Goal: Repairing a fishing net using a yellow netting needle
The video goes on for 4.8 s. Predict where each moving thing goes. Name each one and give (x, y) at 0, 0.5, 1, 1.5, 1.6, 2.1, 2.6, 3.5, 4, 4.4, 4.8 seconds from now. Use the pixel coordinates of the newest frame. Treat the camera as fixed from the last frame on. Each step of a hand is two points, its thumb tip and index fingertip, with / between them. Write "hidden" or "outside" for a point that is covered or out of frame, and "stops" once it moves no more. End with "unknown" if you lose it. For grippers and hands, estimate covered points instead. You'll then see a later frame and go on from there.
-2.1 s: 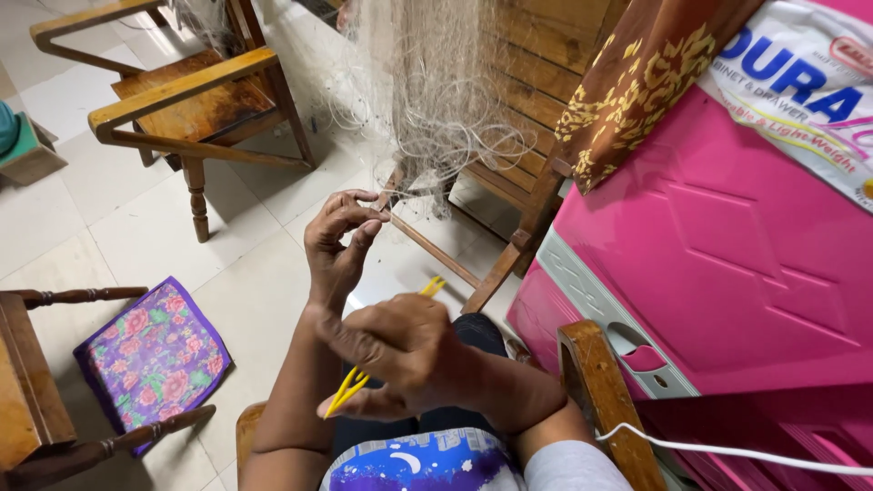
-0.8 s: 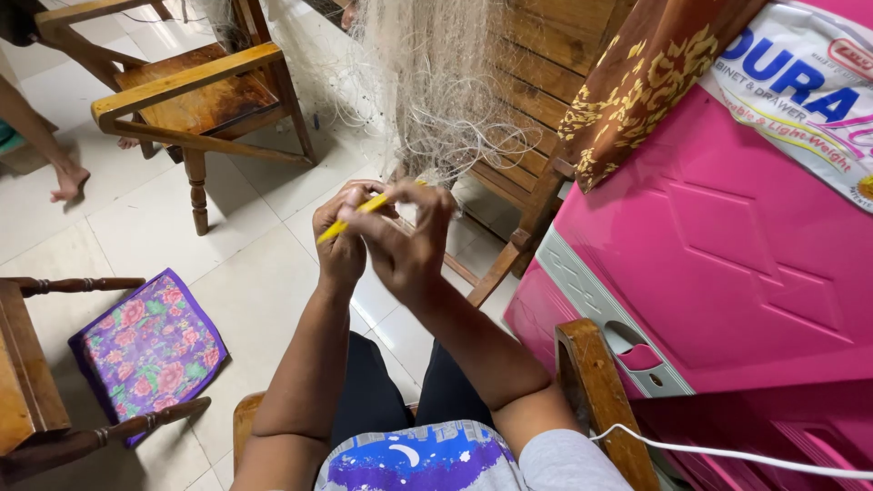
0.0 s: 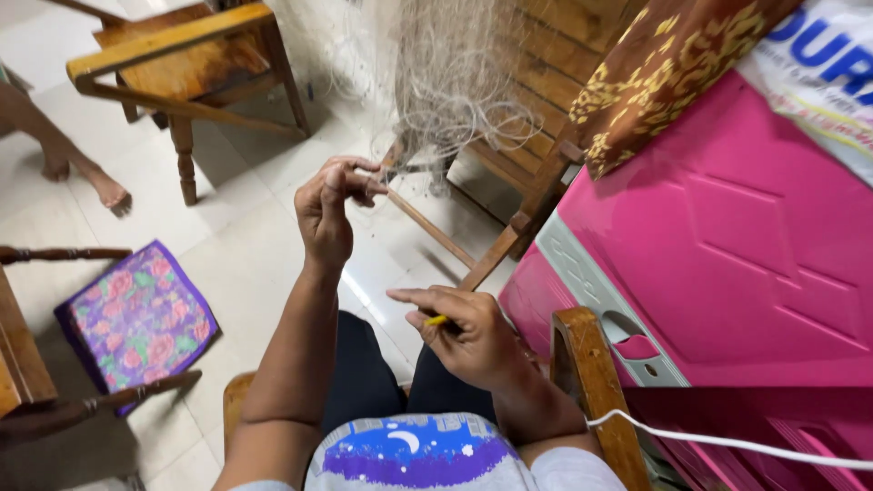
yellow netting needle: (450, 321) (443, 361) (408, 341) (445, 340) (459, 338) (400, 340) (395, 307) (390, 203) (456, 212) (477, 251) (435, 217)
left hand: (333, 171)/(380, 190) (367, 166)/(378, 183) (352, 170)/(369, 176) (359, 165)/(367, 171) (357, 165)/(364, 171) (345, 183)/(363, 189) (335, 190)/(341, 194) (359, 207)/(358, 203) (360, 205)/(361, 202) (345, 189)/(318, 162) (321, 179)/(335, 165)
right hand: (409, 315)/(392, 294) (403, 327)/(383, 327) (364, 332)/(351, 328) (408, 324)/(397, 328) (421, 320)/(410, 325) (358, 337)/(337, 317) (352, 365)/(325, 284) (357, 215)/(353, 194) (439, 225)/(436, 189) (419, 243)/(406, 247) (399, 203)/(391, 210)

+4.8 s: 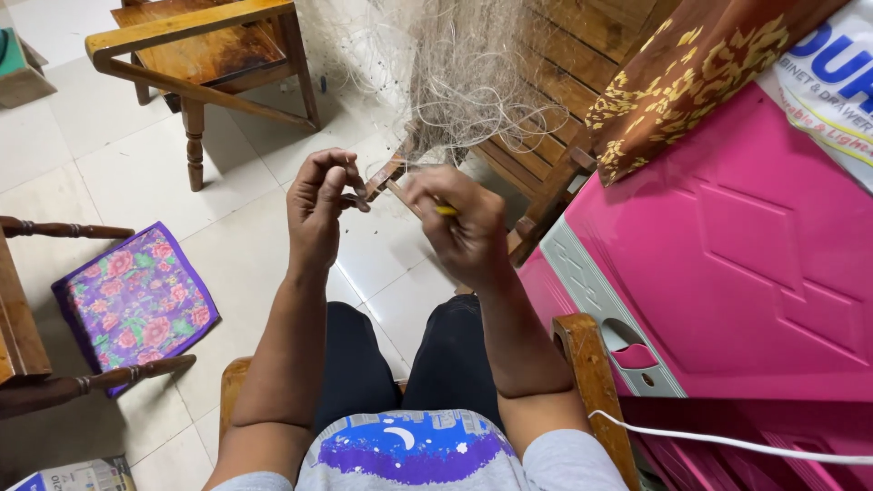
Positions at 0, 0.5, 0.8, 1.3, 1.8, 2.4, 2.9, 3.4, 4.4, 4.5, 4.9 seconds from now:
yellow netting needle: (449, 211) (409, 234) (415, 238) (416, 230) (425, 214) (406, 210) (414, 204) (400, 211) (398, 205) (398, 205) (393, 199)
translucent white fishing net: (469, 82) (457, 79) (451, 81) (449, 79) (439, 71) (436, 79) (443, 82) (448, 85) (438, 79) (437, 78) (432, 75)
left hand: (337, 169)/(351, 157) (365, 204)/(334, 152) (346, 195)/(343, 185) (288, 195)/(296, 200) (280, 196)/(289, 202) (275, 206)/(298, 219) (259, 233)/(269, 222) (307, 195)/(315, 185) (238, 212)/(260, 239) (227, 212)/(254, 236) (222, 206)/(249, 227)
right hand: (415, 195)/(407, 202) (397, 222)/(391, 231) (403, 227)/(395, 236) (404, 221)/(396, 230) (412, 205)/(402, 216) (394, 201)/(386, 212) (401, 195)/(393, 205) (389, 200)/(378, 212) (390, 197)/(381, 207) (389, 195)/(379, 204) (380, 193)/(369, 199)

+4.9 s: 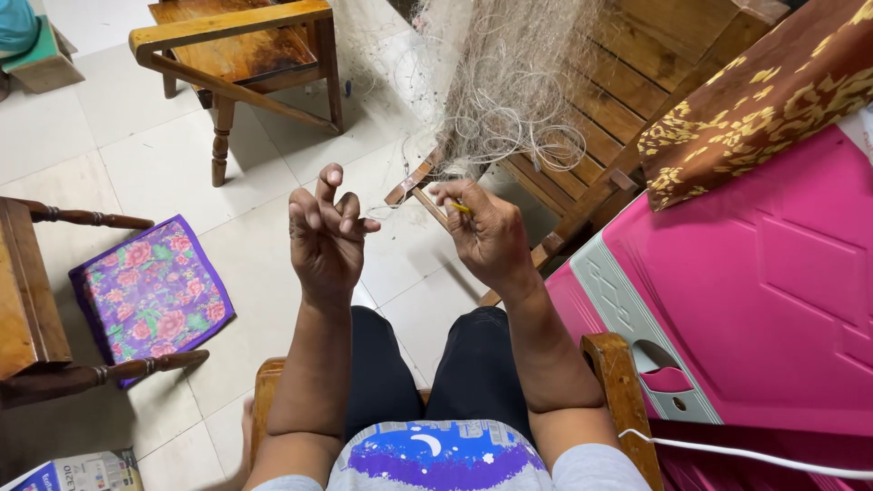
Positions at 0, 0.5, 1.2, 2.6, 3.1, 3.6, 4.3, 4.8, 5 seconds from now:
yellow netting needle: (462, 209) (407, 110) (364, 160) (369, 13) (381, 6) outside (443, 182) (444, 166) (442, 167)
translucent white fishing net: (507, 90) (511, 92) (515, 90) (442, 39) (437, 10) (468, 50) (523, 75) (530, 79) (528, 80)
left hand: (293, 206)/(316, 227) (324, 198)/(341, 200) (325, 200)/(336, 189) (353, 184)/(332, 155) (355, 178)/(327, 152) (351, 171)/(322, 141) (362, 177)/(335, 145) (382, 186)/(368, 151) (383, 188)/(371, 153)
right hand: (450, 202)/(439, 207) (370, 139)/(380, 164) (370, 200)/(353, 194) (400, 57)/(428, 4) unknown

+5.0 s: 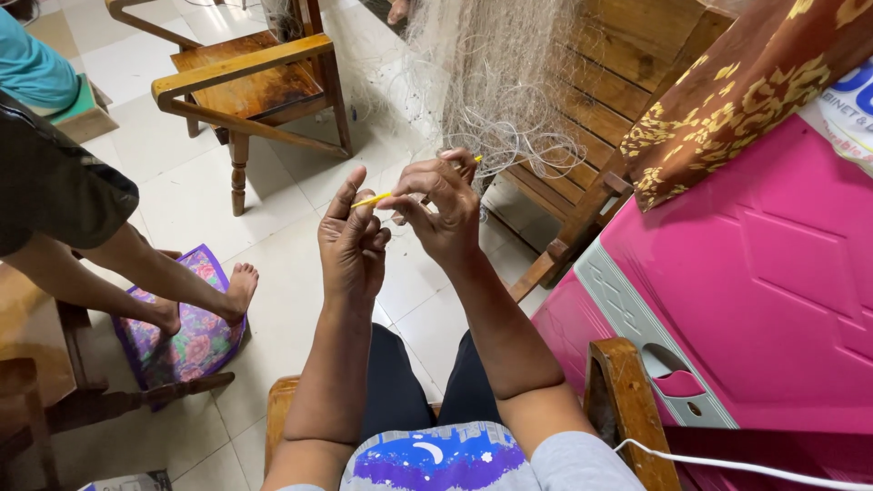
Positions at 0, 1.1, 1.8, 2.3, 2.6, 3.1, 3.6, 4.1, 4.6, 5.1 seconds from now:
yellow netting needle: (416, 183) (398, 190) (427, 313) (441, 340) (454, 349) (478, 338) (413, 349) (413, 334) (393, 131) (387, 149)
translucent white fishing net: (502, 93) (498, 93) (492, 88) (484, 94) (481, 98) (484, 102) (481, 98) (476, 96) (478, 88) (480, 90)
left hand: (370, 206)/(359, 174) (384, 204)/(378, 171) (346, 185)/(321, 156) (345, 203)/(314, 167) (349, 211)/(306, 168) (356, 212)/(318, 177) (352, 222)/(280, 188) (329, 218)/(283, 193) (341, 222)/(309, 186) (341, 220)/(313, 186)
right hand: (376, 202)/(390, 197) (365, 213)/(367, 198) (404, 300)/(409, 269) (399, 330)/(384, 315) (415, 326)/(401, 312) (436, 313)/(422, 308) (376, 353)/(350, 343) (371, 344)/(343, 326) (335, 155)/(328, 150) (332, 177)/(334, 172)

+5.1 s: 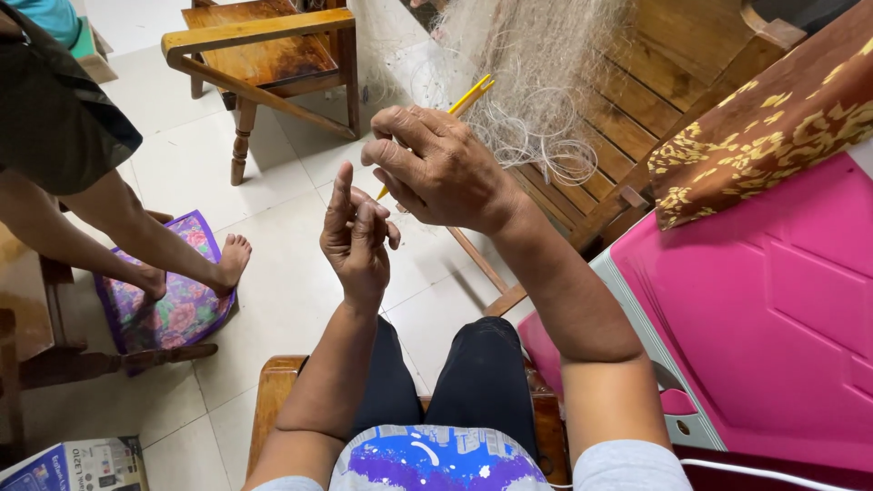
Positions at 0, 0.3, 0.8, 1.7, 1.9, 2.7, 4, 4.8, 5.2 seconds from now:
yellow netting needle: (434, 139) (434, 141) (420, 171) (482, 173) (513, 218) (443, 261) (432, 203) (435, 205) (409, 292)
left hand: (364, 206)/(340, 167) (367, 208)/(347, 168) (372, 206)/(355, 166) (350, 193)/(347, 155) (358, 195)/(356, 157) (380, 200)/(321, 161) (379, 188)/(347, 165) (404, 199)/(381, 172) (406, 200)/(377, 174)
right hand: (374, 162)/(375, 157) (373, 163)/(380, 162) (372, 205)/(355, 193) (469, 183)/(464, 162) (449, 216)/(453, 203) (417, 251)/(401, 246) (426, 205)/(426, 198) (422, 208)/(421, 203) (412, 323)/(411, 316)

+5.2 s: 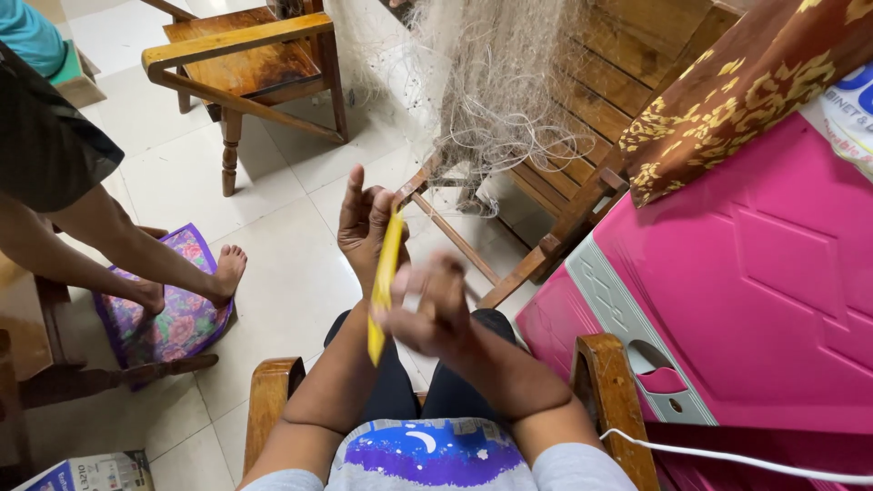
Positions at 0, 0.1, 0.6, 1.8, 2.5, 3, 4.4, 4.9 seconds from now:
yellow netting needle: (386, 284) (425, 347) (435, 333) (506, 310) (505, 314) (540, 358) (562, 171) (511, 172)
translucent white fishing net: (505, 93) (502, 92) (494, 96) (486, 89) (488, 92) (490, 85) (519, 98) (506, 96)
left hand: (385, 197)/(356, 173) (376, 191)/(344, 169) (363, 192)/(332, 170) (375, 231)/(362, 232) (372, 226)/(365, 214) (412, 261)/(436, 197) (477, 267)/(528, 141) (458, 267)/(487, 156)
right hand: (389, 315)/(390, 308) (418, 347)/(425, 342) (403, 310)/(391, 298) (475, 281)/(465, 279) (469, 288)/(459, 287) (492, 321)/(475, 332) (560, 183)/(546, 177) (515, 180)/(507, 165)

